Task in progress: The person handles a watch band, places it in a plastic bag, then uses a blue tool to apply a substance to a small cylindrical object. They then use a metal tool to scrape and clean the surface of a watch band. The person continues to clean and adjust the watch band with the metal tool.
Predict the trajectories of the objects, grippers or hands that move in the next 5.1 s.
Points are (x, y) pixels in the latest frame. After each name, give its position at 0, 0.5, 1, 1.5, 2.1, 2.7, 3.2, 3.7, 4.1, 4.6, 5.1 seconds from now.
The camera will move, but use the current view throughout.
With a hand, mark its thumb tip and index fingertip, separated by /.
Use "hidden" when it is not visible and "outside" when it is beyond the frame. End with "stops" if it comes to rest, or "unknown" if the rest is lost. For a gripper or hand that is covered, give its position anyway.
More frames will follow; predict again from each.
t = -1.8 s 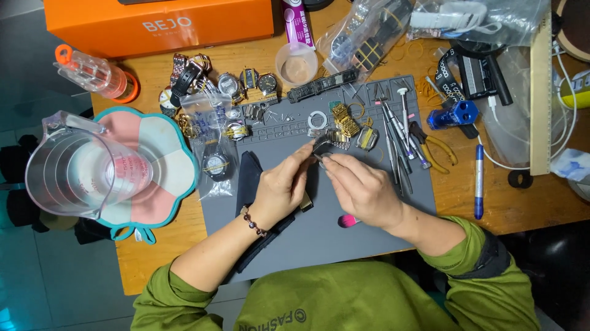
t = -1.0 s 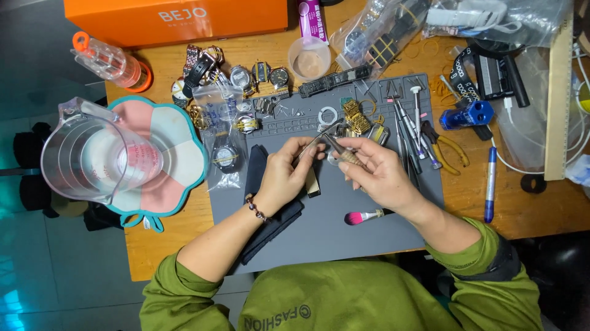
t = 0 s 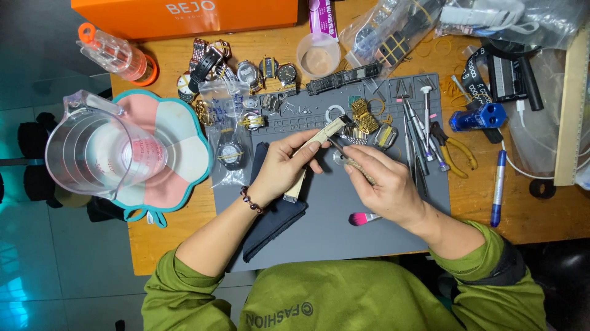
black and cream watch band: (308, 151) (309, 151) (320, 145) (329, 138) (332, 143) (333, 141) (308, 144) (310, 150) (310, 150) (325, 139) (338, 144)
metal scraping tool with twine-wrapped handle: (354, 164) (354, 163) (347, 158) (345, 158) (344, 160) (348, 161) (355, 166) (354, 164) (354, 164) (342, 157) (370, 182)
left hand: (317, 144)/(323, 131) (317, 144)/(323, 131) (317, 151)/(327, 134) (312, 152)/(325, 136) (315, 158)/(328, 142) (318, 156)/(330, 139) (314, 136)/(319, 131) (319, 143)/(324, 132) (320, 144)/(324, 133) (315, 151)/(322, 132) (321, 160)/(338, 141)

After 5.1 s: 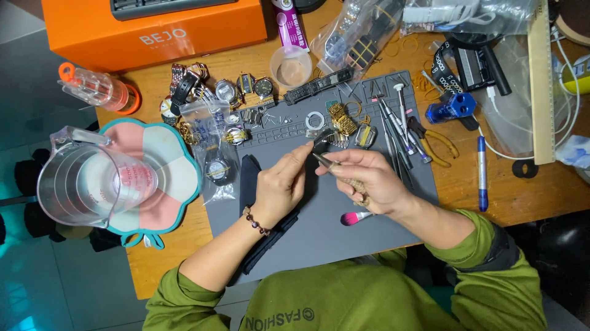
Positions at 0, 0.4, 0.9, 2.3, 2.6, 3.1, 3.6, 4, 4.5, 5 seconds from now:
black and cream watch band: (314, 147) (313, 146) (296, 161) (292, 158) (292, 159) (304, 150) (315, 143) (319, 146) (301, 152) (289, 149)
metal scraping tool with twine-wrapped handle: (348, 180) (326, 169) (327, 162) (330, 166) (331, 166) (324, 161) (326, 164) (347, 177) (343, 165) (335, 170)
left hand: (301, 164)/(314, 144) (298, 167)/(309, 148) (302, 160)/(302, 145) (299, 153)/(307, 141) (299, 154)/(305, 139) (300, 157)/(310, 142) (304, 167)/(312, 140) (304, 169)/(315, 143) (304, 154)/(304, 141) (295, 140)/(305, 145)

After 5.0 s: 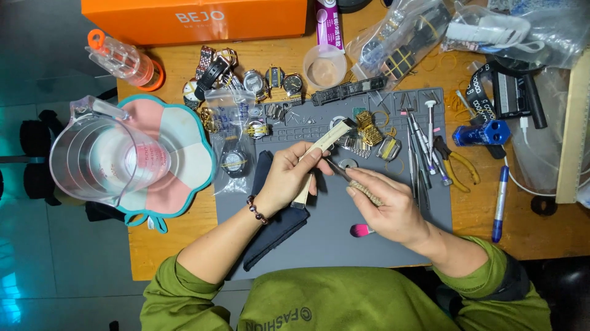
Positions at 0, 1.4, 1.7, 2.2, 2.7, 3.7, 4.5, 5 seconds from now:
black and cream watch band: (311, 157) (340, 156) (338, 156) (307, 152) (318, 157) (340, 155) (320, 155) (319, 159)
metal scraping tool with twine-wrapped handle: (358, 187) (365, 192) (344, 175) (355, 177) (360, 181) (354, 177) (364, 183) (362, 182)
left hand: (318, 149)/(327, 155) (322, 174)/(337, 154) (322, 172)/(335, 153) (310, 146)/(317, 148) (321, 155)/(328, 147) (327, 170)/(338, 151) (320, 152)/(324, 152) (325, 157)/(327, 156)

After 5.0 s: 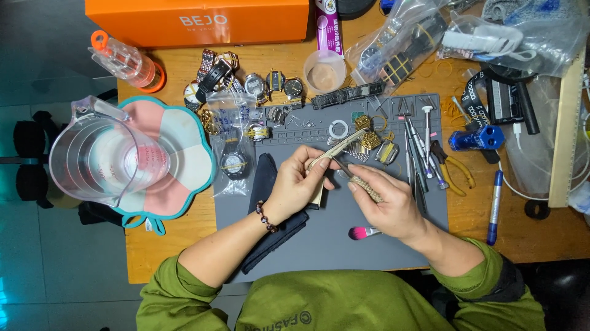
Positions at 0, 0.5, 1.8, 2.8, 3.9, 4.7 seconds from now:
black and cream watch band: (319, 161) (321, 165) (327, 144) (354, 164) (328, 183) (328, 183)
metal scraping tool with twine-wrapped handle: (361, 184) (349, 176) (379, 167) (399, 189) (413, 187) (483, 200)
small clear plastic bag with a dark watch: (231, 145) (231, 145) (231, 145) (231, 145) (231, 145) (226, 157)
left hand: (325, 159)/(327, 158) (329, 165)/(331, 166) (323, 158)/(330, 145) (347, 188)/(342, 178) unknown
right hand: (354, 182)/(349, 168) (351, 182)/(346, 171) (368, 171)/(369, 154) (354, 174)/(357, 173) (391, 182)/(390, 163) (465, 185)/(478, 167)

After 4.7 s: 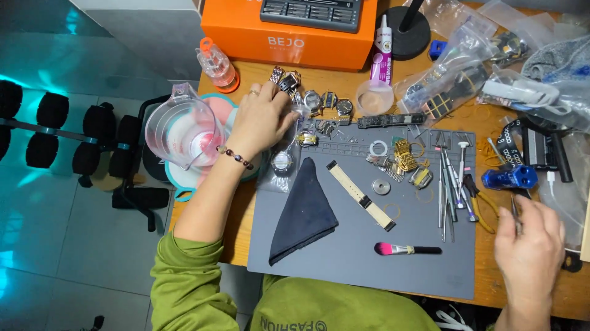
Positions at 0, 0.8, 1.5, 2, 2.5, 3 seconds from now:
black and cream watch band: (362, 198) (360, 196) (459, 148) (455, 104) (443, 108) (418, 130)
metal scraping tool with twine-wrapped handle: (518, 222) (538, 236) stops
small clear plastic bag with a dark watch: (283, 152) (286, 151) (319, 145) (372, 175) (370, 176) (369, 169)
left hand: (296, 115)/(282, 105) (283, 107)/(288, 105) (302, 150)/(301, 158) (377, 164)/(371, 159) (380, 163)/(372, 159) (378, 161)/(380, 158)
right hand: (499, 213)/(513, 198) (358, 204)/(358, 187) (467, 154)/(467, 151) (466, 106)/(474, 116) (449, 119)/(454, 117) (411, 140)/(414, 133)

